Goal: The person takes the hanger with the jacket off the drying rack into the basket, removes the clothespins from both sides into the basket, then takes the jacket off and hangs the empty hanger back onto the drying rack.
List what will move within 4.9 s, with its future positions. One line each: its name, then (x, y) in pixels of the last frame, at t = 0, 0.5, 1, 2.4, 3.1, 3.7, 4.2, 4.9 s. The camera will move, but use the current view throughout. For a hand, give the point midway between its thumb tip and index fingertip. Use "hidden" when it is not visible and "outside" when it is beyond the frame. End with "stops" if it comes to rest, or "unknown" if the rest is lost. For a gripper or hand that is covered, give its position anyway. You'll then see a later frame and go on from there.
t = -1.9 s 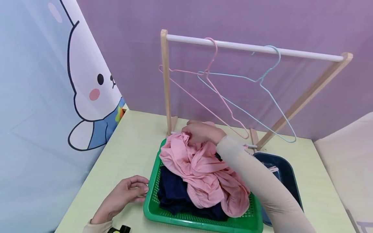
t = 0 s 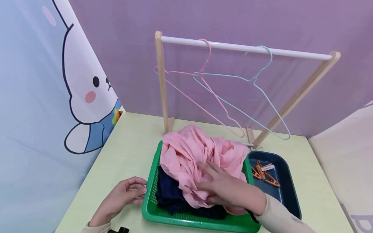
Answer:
right hand: (199, 195) (228, 149) (224, 151) (198, 176) (190, 190) (194, 140) (190, 141) (201, 156)

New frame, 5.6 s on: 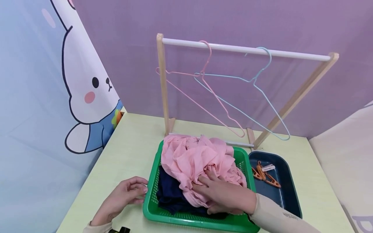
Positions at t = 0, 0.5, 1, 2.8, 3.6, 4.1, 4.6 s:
pink jacket: (202, 168) (201, 170) (203, 173) (201, 172) (202, 174) (203, 177) (204, 178)
right hand: (197, 199) (197, 196) (212, 147) (191, 208) (193, 166) (174, 139) (173, 142)

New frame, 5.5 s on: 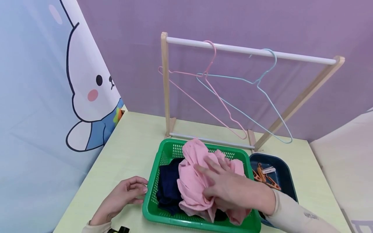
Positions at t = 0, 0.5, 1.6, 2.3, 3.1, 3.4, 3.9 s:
right hand: (208, 199) (207, 211) (220, 181) (203, 180) (197, 164) (189, 175) unknown

